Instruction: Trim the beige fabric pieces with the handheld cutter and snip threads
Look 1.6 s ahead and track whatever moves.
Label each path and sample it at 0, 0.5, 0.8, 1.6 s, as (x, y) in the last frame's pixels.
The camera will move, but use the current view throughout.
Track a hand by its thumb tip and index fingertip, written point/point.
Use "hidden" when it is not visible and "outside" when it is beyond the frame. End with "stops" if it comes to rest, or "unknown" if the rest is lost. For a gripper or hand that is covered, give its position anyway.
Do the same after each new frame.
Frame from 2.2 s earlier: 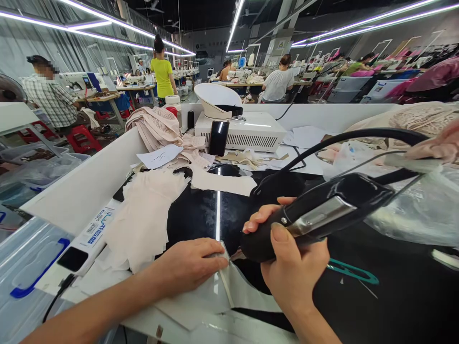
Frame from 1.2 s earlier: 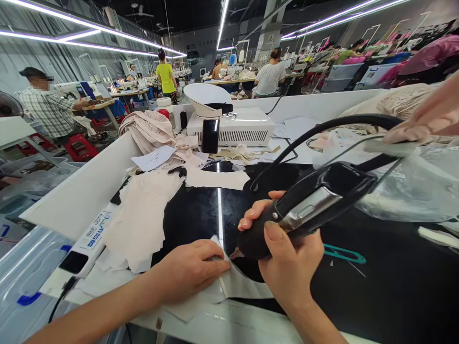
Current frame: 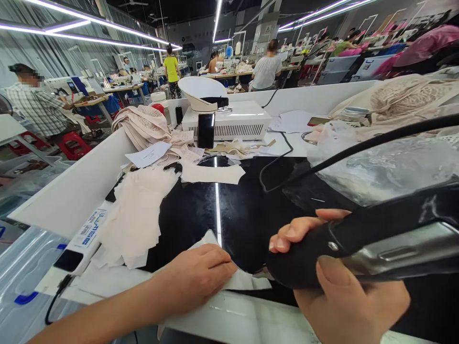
black handheld electric cutter: (373, 244) (371, 248) (371, 244) (363, 229)
left hand: (230, 273)/(235, 275) (227, 280)/(232, 274) (230, 282)/(235, 277) (236, 285)/(243, 282)
right hand: (308, 240)/(318, 216) (305, 245)/(317, 220) (310, 238)/(319, 215) (293, 233)/(300, 210)

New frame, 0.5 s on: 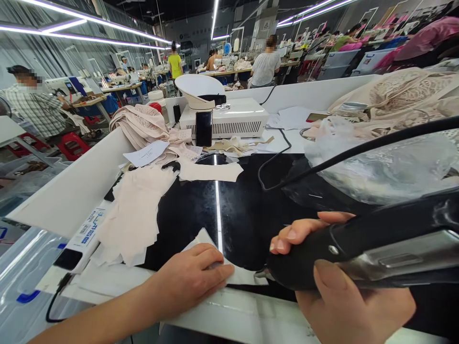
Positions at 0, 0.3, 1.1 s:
black handheld electric cutter: (373, 247) (373, 242) (364, 227)
beige fabric piece: (215, 268) (219, 270) (226, 275)
left hand: (228, 279)/(233, 273) (230, 281)/(236, 276) (236, 284)/(244, 281)
right hand: (305, 244)/(317, 218) (310, 237)/(319, 213) (292, 232)/(299, 209)

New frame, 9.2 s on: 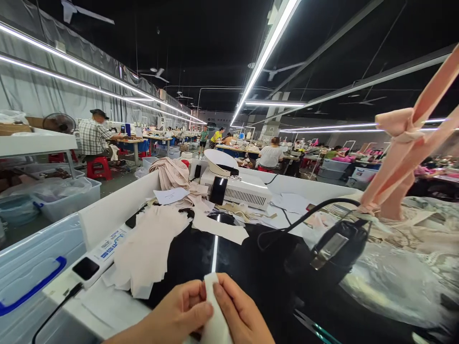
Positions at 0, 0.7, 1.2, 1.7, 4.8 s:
beige fabric piece: (214, 315) (211, 239) (216, 236) (213, 236) (221, 227)
left hand: (213, 302)/(215, 310) (202, 211)/(192, 223) unknown
right hand: (209, 278)/(200, 295) (216, 235)/(218, 240) (233, 228)/(236, 229) (230, 235)/(231, 231) unknown

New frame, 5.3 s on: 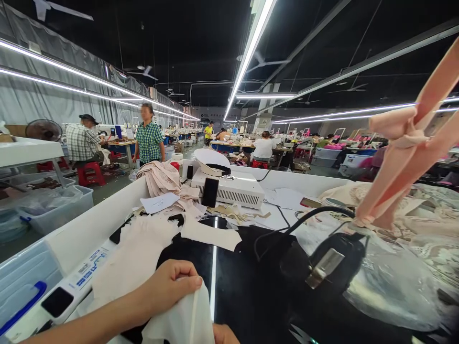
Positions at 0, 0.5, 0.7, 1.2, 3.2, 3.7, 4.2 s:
black handheld electric cutter: (328, 270) (328, 270) (328, 270) (328, 270) (328, 270) (328, 270) (313, 270)
beige fabric piece: (188, 317) (198, 287) (208, 288) (206, 292) (202, 287) (203, 287) (199, 285)
teal thread snips: (306, 337) (306, 337) (306, 337) hidden hidden hidden outside
left hand: (206, 281)/(190, 291) (204, 263)/(199, 274) (211, 303)/(206, 295) outside/(206, 319) (211, 333)/(210, 315) (217, 343)/(215, 318) outside/(214, 324)

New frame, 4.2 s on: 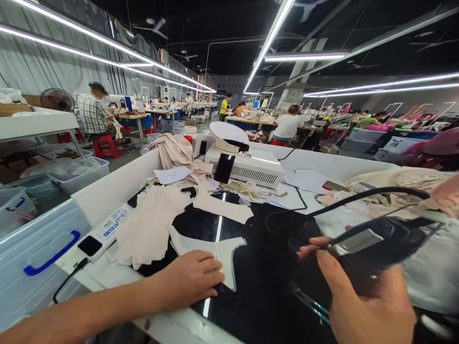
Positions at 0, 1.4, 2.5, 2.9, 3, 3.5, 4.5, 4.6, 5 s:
black handheld electric cutter: (366, 248) (297, 258) (288, 253) (285, 251) (283, 250) (273, 249) (280, 247) (279, 246) (273, 244)
left hand: (218, 296)/(222, 280) (231, 289)/(228, 291) (231, 284)/(229, 282) (226, 280)/(230, 289) (223, 280)/(230, 290) (223, 293)/(230, 292) (225, 289)/(229, 290) stops
right hand: (306, 243)/(326, 243) (268, 255)/(298, 240) (268, 253)/(299, 241) (268, 254)/(298, 241) (269, 254)/(298, 240) (268, 252)/(297, 240) (273, 247)/(305, 238) (270, 246)/(301, 237) (266, 248)/(295, 239)

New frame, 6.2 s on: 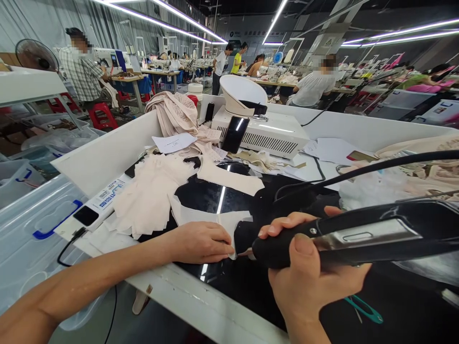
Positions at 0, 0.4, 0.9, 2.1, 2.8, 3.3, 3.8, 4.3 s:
black handheld electric cutter: (355, 236) (353, 234) (349, 234) (399, 234) (340, 218) (338, 217) (332, 213) (350, 214)
beige fabric piece: (212, 218) (212, 218) (213, 218) (209, 244) (191, 242) stops
left hand: (229, 256)/(232, 255) (230, 255)/(231, 256) (229, 256)/(232, 256) (221, 281)/(225, 281) (234, 254)/(244, 248) (232, 252)/(241, 245) stops
right hand: (287, 218)/(330, 211) (285, 217)/(324, 211) (282, 217)/(321, 210) (327, 218)/(359, 222) (289, 208)/(314, 208) (288, 207)/(314, 210) (288, 204)/(311, 206) (295, 205)/(316, 211)

